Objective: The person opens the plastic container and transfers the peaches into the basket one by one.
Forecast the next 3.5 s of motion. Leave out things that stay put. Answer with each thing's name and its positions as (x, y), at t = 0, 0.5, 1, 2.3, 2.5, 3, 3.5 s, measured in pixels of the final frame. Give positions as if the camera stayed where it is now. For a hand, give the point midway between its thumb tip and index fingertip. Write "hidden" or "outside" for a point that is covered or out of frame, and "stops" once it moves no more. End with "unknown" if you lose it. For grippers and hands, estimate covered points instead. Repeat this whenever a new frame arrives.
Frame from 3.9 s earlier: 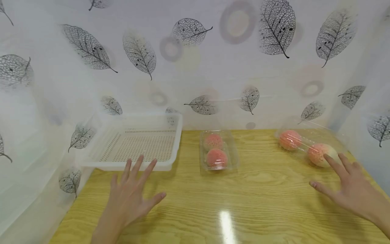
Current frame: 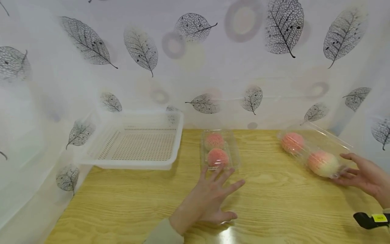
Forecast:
clear plastic clamshell container with a pink peach and a yellow peach: hidden hidden (314, 153) (313, 164) (312, 165) (303, 164) (292, 166)
clear plastic clamshell container with two pink peaches: (218, 150) (218, 150) (219, 149) (212, 144) stops
left hand: (241, 199) (241, 197) (239, 192) (219, 191) (218, 189) (204, 175) (184, 165)

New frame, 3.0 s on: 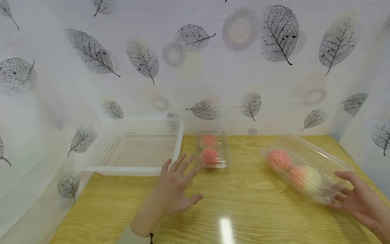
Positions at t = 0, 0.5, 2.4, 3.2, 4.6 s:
clear plastic clamshell container with a pink peach and a yellow peach: (303, 169) (292, 171) (279, 176) stops
left hand: (204, 180) (184, 170) (204, 170) (250, 189) (271, 202)
right hand: (339, 167) (326, 172) (313, 181) (294, 189) (288, 198)

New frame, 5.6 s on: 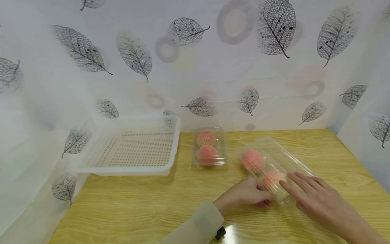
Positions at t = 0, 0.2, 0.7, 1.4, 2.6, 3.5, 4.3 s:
left hand: (273, 202) (272, 201) (272, 200) (271, 199) (271, 200) (261, 185) (259, 184)
right hand: (288, 191) (287, 191) (290, 194) (288, 192) (282, 191) (280, 195) (280, 189)

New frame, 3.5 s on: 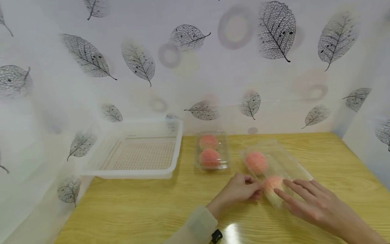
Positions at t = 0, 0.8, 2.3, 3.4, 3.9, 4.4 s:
right hand: (281, 199) (282, 192) (290, 176) (286, 177) (269, 178) (269, 176)

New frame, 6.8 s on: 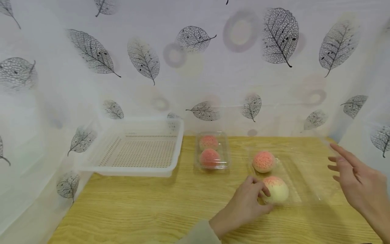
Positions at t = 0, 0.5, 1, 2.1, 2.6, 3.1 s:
clear plastic clamshell container with a pink peach and a yellow peach: (274, 176) (272, 167) (271, 165) (269, 161) (268, 160) (267, 159)
left hand: (272, 204) (266, 193) (267, 187) (266, 183) (264, 184) (263, 181)
right hand: (337, 149) (346, 146) (360, 147) (368, 157) (368, 166) (360, 168)

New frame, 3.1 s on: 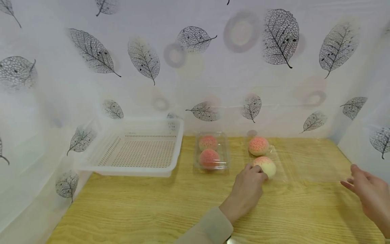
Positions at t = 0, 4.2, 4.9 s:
left hand: (263, 182) (259, 177) (229, 179)
right hand: (360, 169) (339, 169) (324, 159)

